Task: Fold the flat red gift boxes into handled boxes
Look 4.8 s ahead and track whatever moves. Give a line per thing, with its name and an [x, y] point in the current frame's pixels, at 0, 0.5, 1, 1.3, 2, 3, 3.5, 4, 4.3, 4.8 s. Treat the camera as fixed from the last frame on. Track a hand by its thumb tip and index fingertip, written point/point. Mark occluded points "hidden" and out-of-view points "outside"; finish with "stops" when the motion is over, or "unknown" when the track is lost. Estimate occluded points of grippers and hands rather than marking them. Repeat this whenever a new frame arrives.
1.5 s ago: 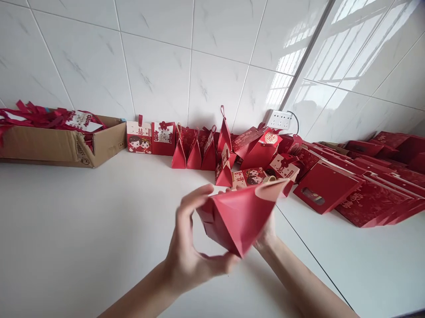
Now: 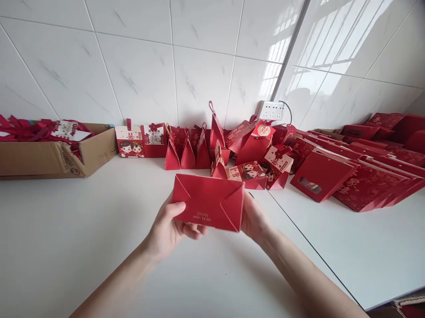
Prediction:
cartoon couple gift box with gold ribbon: [209, 202] [191, 184] [197, 187] [218, 197] [207, 230] [206, 247] [206, 247] stops
left hand: [191, 202]/[199, 196] [188, 192]/[173, 181] [193, 200]/[172, 179] [206, 239]/[199, 197] [199, 206]/[195, 210] [205, 219]/[208, 223] [205, 217]/[207, 222] [206, 217]/[208, 219] [206, 215]/[207, 217] [209, 209]/[210, 219]

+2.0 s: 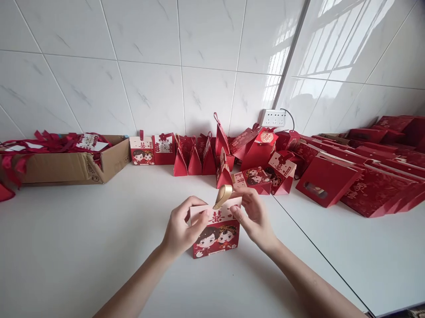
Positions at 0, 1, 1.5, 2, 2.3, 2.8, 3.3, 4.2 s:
cartoon couple gift box with gold ribbon: [216, 230] [215, 244] [215, 244] [217, 241] [219, 241] [218, 244] [217, 241] [233, 203]
left hand: [208, 208]/[204, 211] [213, 220]/[216, 223] [214, 218]/[215, 222] [215, 218]/[216, 219] [214, 216]/[215, 218] [217, 210]/[218, 220] [213, 208]/[211, 209] [212, 222]/[202, 190]
right hand: [229, 206]/[229, 198] [225, 218]/[225, 220] [223, 216]/[225, 219] [223, 218]/[227, 218] [225, 215]/[227, 216] [222, 217]/[225, 218] [226, 212]/[227, 211] [256, 185]/[252, 172]

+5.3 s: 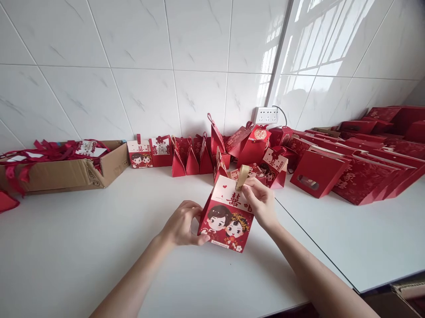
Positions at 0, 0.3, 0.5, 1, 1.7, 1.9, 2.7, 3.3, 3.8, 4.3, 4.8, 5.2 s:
cartoon couple gift box with gold ribbon: [227, 215] [224, 220] [217, 239] [218, 240] [218, 239] [218, 240] [218, 240] [218, 240] [222, 203] [232, 194] [214, 191] [228, 198]
left hand: [209, 238]/[205, 227] [215, 230]/[212, 202] [205, 216]/[202, 207] [209, 217]/[225, 210] [212, 215]/[224, 207] [212, 215]/[225, 206] [213, 215]/[226, 208] [212, 215]/[224, 207] [204, 209]/[182, 179] [215, 214]/[209, 196] [197, 191]/[196, 197] [202, 198]/[205, 195]
right hand: [242, 186]/[237, 192] [233, 196]/[230, 203] [223, 213]/[218, 217] [224, 216]/[223, 215] [222, 214]/[224, 217] [222, 213]/[225, 215] [227, 217]/[224, 214] [223, 212]/[224, 213] [236, 190]/[233, 189] [251, 184]/[245, 182] [236, 183]/[231, 193] [231, 185]/[227, 191]

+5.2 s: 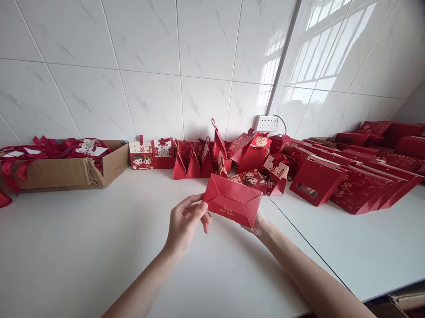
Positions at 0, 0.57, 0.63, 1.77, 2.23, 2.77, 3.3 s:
cartoon couple gift box with gold ribbon: [232, 201] [234, 189] [236, 190] hidden [360, 267] outside outside
left hand: [206, 199]/[208, 197] [217, 217]/[209, 187] [216, 216]/[208, 186] [222, 227]/[217, 224] unknown
right hand: [234, 188]/[230, 194] [243, 187]/[241, 187] [241, 187]/[241, 186] unknown

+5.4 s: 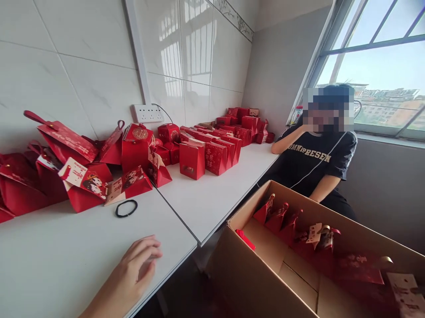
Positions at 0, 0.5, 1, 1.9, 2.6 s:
left hand: [151, 258]/[159, 259] [152, 280]/[166, 272] [84, 308]/[97, 296] [108, 295]/[116, 286] [111, 288]/[115, 283]

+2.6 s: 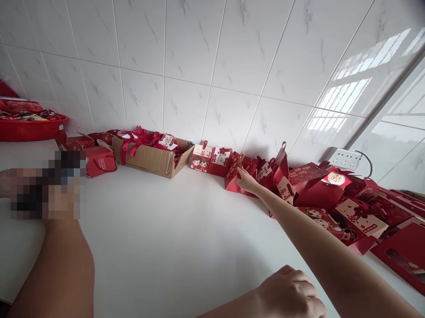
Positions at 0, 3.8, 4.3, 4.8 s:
red gift box with white illustrated panel: [220, 162] [217, 163] [247, 203] [267, 239]
right hand: [236, 178]/[235, 168] [209, 151]/[212, 152] [252, 179]/[248, 171] [279, 223]/[280, 205]

